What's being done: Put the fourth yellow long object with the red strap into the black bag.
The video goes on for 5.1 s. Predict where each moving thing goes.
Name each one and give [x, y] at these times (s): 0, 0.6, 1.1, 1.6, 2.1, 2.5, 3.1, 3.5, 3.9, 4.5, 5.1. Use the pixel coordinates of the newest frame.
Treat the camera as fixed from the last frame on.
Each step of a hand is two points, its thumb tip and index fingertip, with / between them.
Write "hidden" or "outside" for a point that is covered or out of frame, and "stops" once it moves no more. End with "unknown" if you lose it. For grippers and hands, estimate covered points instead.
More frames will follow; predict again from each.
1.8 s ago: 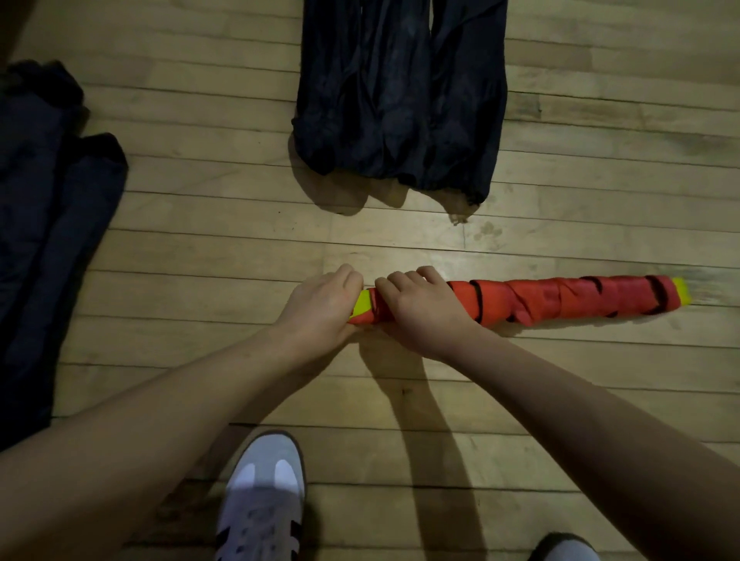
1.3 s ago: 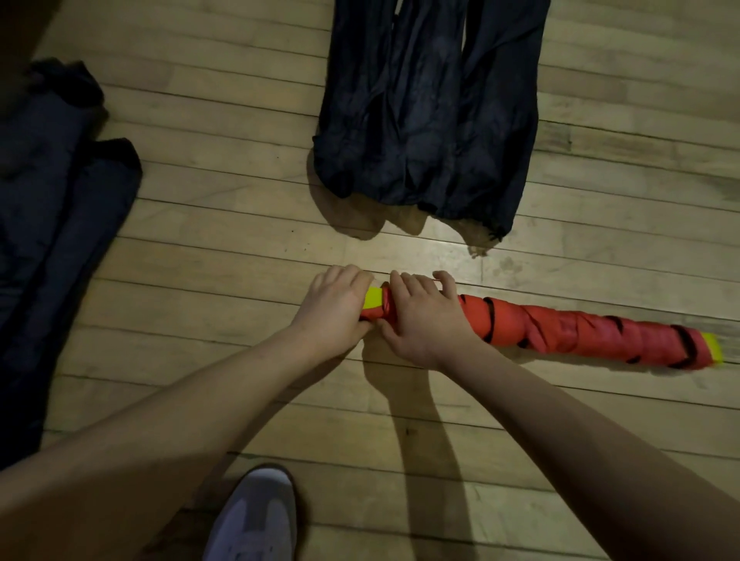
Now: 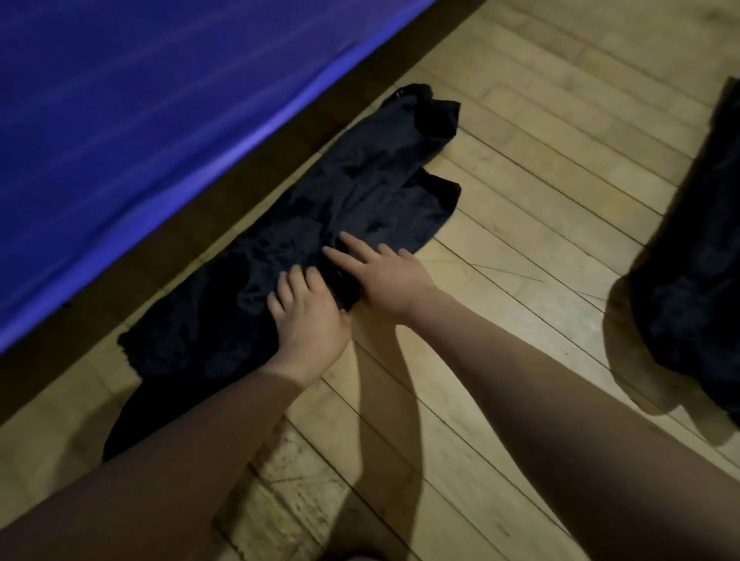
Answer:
black drawstring bag: [330, 283] [432, 337] [447, 335] [434, 355] [482, 335] [582, 361] [628, 377] [647, 391] [669, 406] [656, 404] [663, 406]
black bag with frayed edge: [289, 231] [426, 239] [462, 223] [453, 228] [473, 205] [512, 219] [516, 226] stops
left hand: [339, 305]/[309, 264] [468, 315]/[454, 275] [451, 336]/[446, 312] [421, 376]/[417, 340] [481, 361]/[458, 313] [577, 385]/[548, 389] [609, 467]/[593, 403] [598, 437]/[592, 419] [606, 466]/[604, 431] [557, 502]/[626, 516] [609, 449]/[649, 450]
right hand: [354, 274]/[324, 237] [491, 294]/[479, 254] [477, 325]/[462, 282] [448, 386]/[444, 371] [517, 341]/[502, 322] [613, 390]/[610, 348] [629, 438]/[635, 457] [664, 493]/[672, 455] [668, 527]/[652, 492] [723, 533]/[685, 490] [667, 546]/[662, 467]

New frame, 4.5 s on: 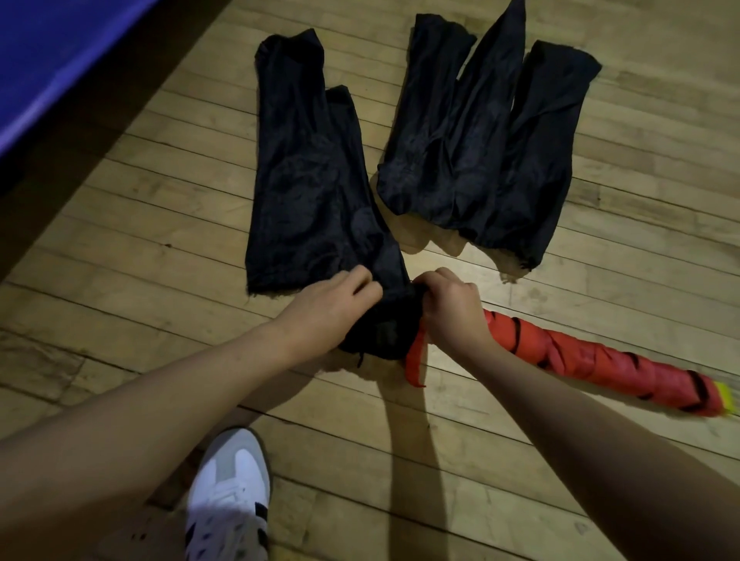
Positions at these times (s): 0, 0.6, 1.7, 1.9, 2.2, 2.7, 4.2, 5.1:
yellow slat bundle wrapped in red strap: [567, 354] [567, 354] [569, 353] [561, 353] [558, 352] [567, 366] [438, 313] [447, 317]
black drawstring bag: [364, 226] [368, 225] [372, 234] [373, 233] [372, 232] [370, 234] [375, 221] [379, 207]
left hand: [337, 319]/[365, 299] [351, 267]/[369, 255] [349, 313]/[369, 308] [363, 313]/[369, 317] [369, 326]/[387, 323] [370, 335]/[384, 322] [425, 326]/[456, 280] [424, 320]/[469, 276]
right hand: [429, 286]/[413, 276] [390, 303]/[393, 267] [428, 314]/[421, 274] [436, 341]/[439, 289] [441, 333]/[438, 286] [454, 337]/[457, 288] [431, 332]/[455, 304] [440, 336]/[469, 310]

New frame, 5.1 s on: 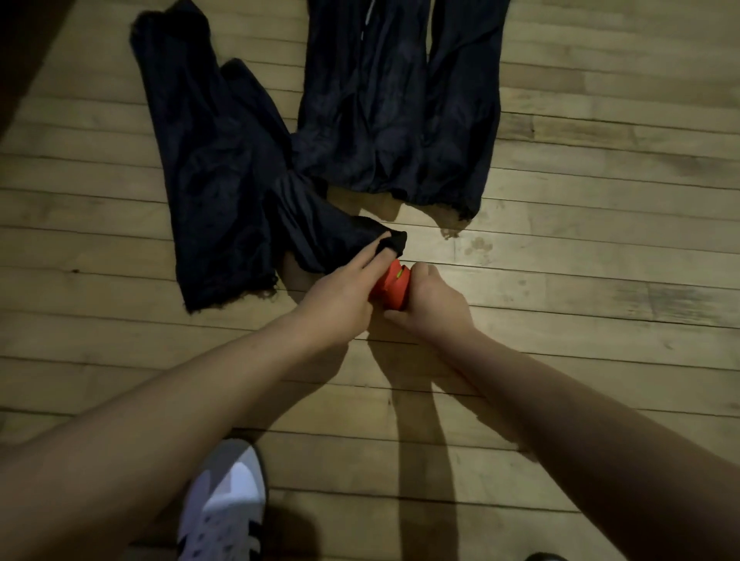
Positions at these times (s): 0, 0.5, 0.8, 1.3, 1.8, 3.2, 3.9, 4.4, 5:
yellow slat bundle wrapped in red strap: [397, 286] [385, 303] [390, 308] [388, 294] [386, 289] [381, 312] [350, 302] [319, 272] [280, 183]
black drawstring bag: [283, 185] [266, 187] [262, 189] [279, 190] [277, 184] [287, 175] [278, 172] [279, 165] [300, 104]
left hand: [359, 297]/[398, 241] [325, 271]/[338, 249] [346, 258]/[338, 243] [393, 252]/[392, 222] [376, 269]/[382, 240] [364, 294]/[360, 267] [361, 325]/[322, 254] [319, 284]/[303, 223] [264, 184]/[278, 140]
right hand: [384, 309]/[410, 276] [374, 326]/[403, 288] [388, 334]/[409, 295] [364, 303]/[396, 283] [376, 308]/[403, 271] [366, 335]/[399, 308] [359, 269]/[367, 221] [352, 255]/[361, 261] [332, 175]/[332, 173]

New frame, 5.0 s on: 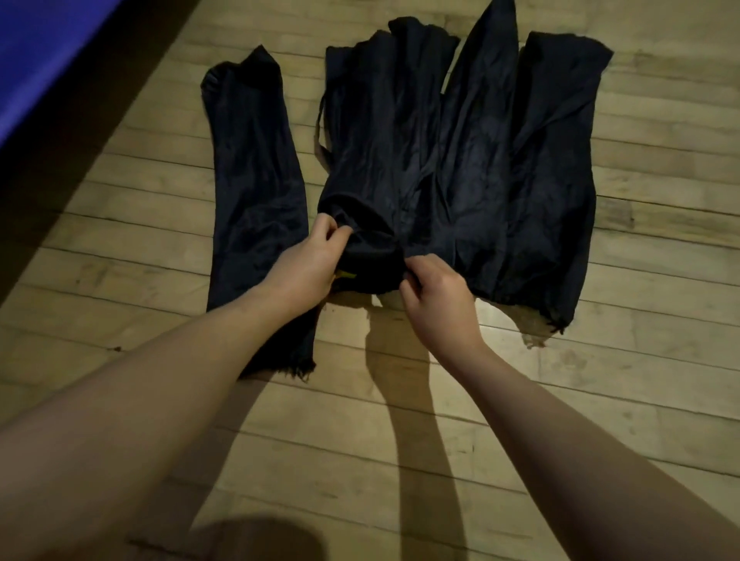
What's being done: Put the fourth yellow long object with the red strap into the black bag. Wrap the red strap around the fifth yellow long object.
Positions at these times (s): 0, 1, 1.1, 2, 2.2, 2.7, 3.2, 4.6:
black drawstring bag: [362, 168] [355, 145] stops
long flat yellow slat: hidden hidden hidden outside outside outside outside [492, 491]
left hand: [325, 270]/[345, 225] [550, 354]/[542, 341] [653, 414]/[641, 392] outside outside outside outside [476, 503]/[500, 504]
right hand: [406, 275]/[405, 270] [627, 421]/[606, 398] outside/[710, 462] outside outside outside outside [584, 477]/[599, 484]

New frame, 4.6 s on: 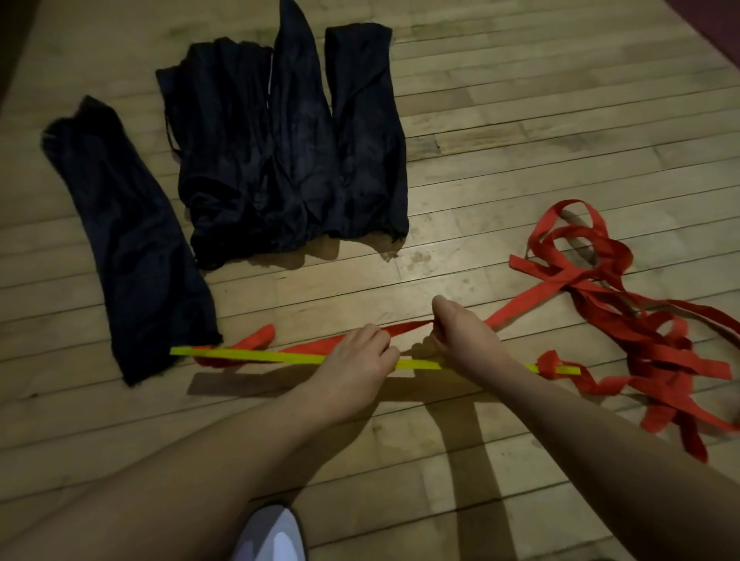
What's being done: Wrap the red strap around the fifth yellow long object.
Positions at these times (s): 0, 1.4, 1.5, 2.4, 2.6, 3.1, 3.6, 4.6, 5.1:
long flat yellow slat: [376, 362] [333, 370] [340, 369] [307, 393] [308, 396] [293, 392] [283, 391] [386, 357] [391, 341]
long red strap: [601, 301] [622, 320] [623, 321] [608, 324] [607, 325] [607, 325] [606, 327] [583, 334] [568, 335]
left hand: [370, 377]/[381, 366] [374, 392]/[361, 343] [370, 389]/[364, 354] [394, 378]/[366, 351] [400, 386]/[372, 363] [380, 377]/[365, 352] [400, 377]/[381, 340] [407, 373]/[398, 363] [399, 343]/[392, 340]
right hand: [433, 325]/[439, 323] [453, 379]/[451, 362] [452, 376]/[451, 367] [465, 325]/[460, 298] [473, 321]/[472, 325] [491, 330]/[473, 312] [448, 338]/[460, 342] [432, 354]/[431, 367] [430, 334]/[424, 356]

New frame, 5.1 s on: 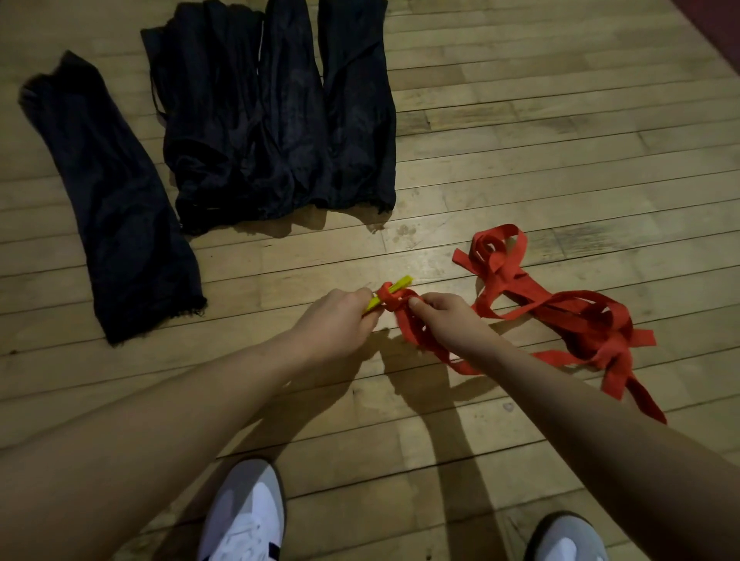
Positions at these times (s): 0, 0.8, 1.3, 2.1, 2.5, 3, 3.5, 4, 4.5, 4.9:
long flat yellow slat: [372, 304] [377, 301] [383, 296] [372, 291] [272, 398] [266, 407] [272, 408] [264, 398] [373, 287] [379, 290]
long red strap: [543, 307] [538, 310] [531, 308] [530, 305] [524, 308] [526, 323] [523, 322] [517, 320] stops
left hand: [380, 305]/[374, 304] [382, 301]/[373, 279] [394, 299]/[381, 277] [376, 293]/[359, 282] [378, 302]/[366, 288] [361, 301]/[342, 272] [380, 310]/[360, 283] [370, 301]/[368, 296] [376, 298]/[376, 284] [373, 296]/[372, 272]
right hand: [410, 297]/[404, 318] [399, 300]/[391, 299] [406, 290]/[403, 305] [400, 319]/[397, 321] [401, 330]/[401, 339] [410, 349]/[402, 338] [404, 300]/[402, 324] [395, 315]/[393, 316] [396, 289]/[390, 303] [395, 311]/[392, 311]

